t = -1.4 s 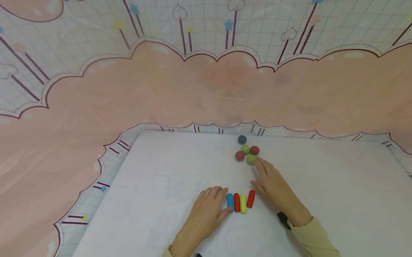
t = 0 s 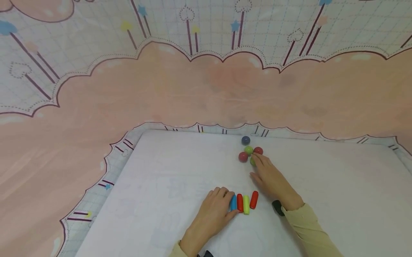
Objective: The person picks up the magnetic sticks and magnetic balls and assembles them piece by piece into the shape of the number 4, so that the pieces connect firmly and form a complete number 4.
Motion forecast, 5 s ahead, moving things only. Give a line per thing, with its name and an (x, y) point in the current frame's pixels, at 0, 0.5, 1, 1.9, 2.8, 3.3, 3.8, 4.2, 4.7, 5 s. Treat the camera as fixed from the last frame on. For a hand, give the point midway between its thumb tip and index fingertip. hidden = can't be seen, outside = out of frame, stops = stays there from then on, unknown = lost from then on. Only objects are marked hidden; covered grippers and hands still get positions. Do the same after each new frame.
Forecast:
blue magnetic stick: (234, 203) (233, 203) (232, 203) (224, 198) (220, 192) (223, 186) (225, 182) (228, 180) (231, 178) (232, 178)
green magnetic ball: (254, 161) (254, 163) (254, 167) (255, 169) (255, 170) (255, 171) (253, 174) (252, 175) (250, 176) (248, 177)
left hand: (231, 204) (231, 204) (229, 203) (219, 201) (216, 194) (219, 186) (221, 183) (224, 182) (227, 180) (228, 179)
right hand: (247, 165) (249, 165) (249, 168) (249, 170) (249, 171) (249, 172) (247, 175) (246, 177) (243, 178) (242, 179)

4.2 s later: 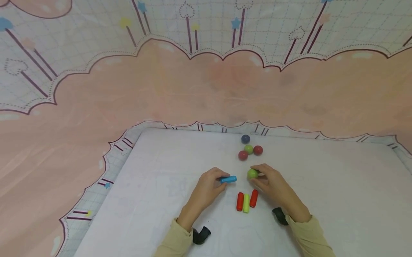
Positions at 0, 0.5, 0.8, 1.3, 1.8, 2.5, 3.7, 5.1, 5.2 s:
blue magnetic stick: (229, 179) (231, 177) (232, 177) (232, 177) (234, 176) (236, 176) (240, 179) stops
left hand: (224, 181) (227, 179) (228, 178) (227, 178) (228, 176) (228, 174) (234, 158) (241, 155) (241, 155)

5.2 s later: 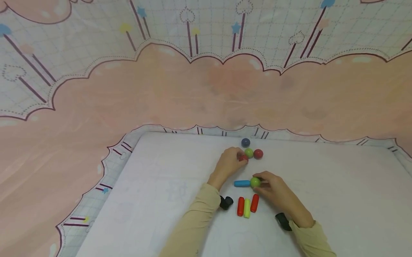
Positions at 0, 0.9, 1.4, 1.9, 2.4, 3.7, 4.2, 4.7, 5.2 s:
red magnetic ball: (243, 158) (244, 160) (243, 160) (240, 162) (235, 165) (229, 175) (231, 178) stops
left hand: (241, 158) (241, 159) (241, 159) (237, 161) (233, 164) (226, 173) (227, 177) stops

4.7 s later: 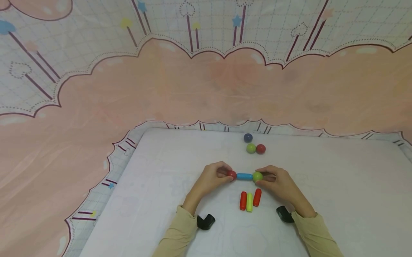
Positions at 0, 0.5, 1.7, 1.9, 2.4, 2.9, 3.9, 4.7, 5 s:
left hand: (228, 175) (228, 175) (228, 178) (230, 184) (237, 195) (240, 199) (240, 202) (238, 201) (235, 197)

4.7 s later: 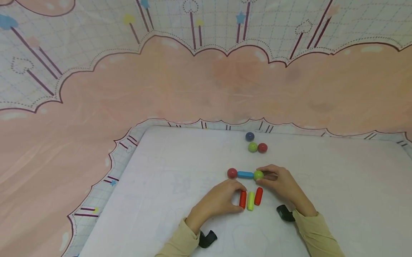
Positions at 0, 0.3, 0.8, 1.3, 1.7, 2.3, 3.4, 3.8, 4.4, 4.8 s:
red magnetic stick: (243, 199) (240, 195) (236, 188) (228, 176) (224, 169) (226, 161) (231, 162) stops
left hand: (239, 200) (237, 195) (233, 188) (224, 177) (221, 170) (223, 162) (227, 161) stops

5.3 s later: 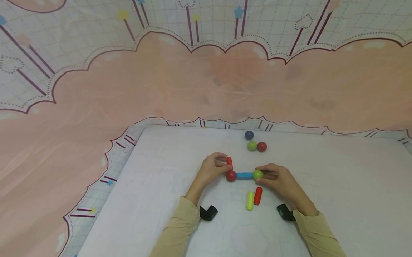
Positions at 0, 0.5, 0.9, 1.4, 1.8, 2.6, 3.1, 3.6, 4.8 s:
left hand: (225, 162) (224, 165) (226, 172) stops

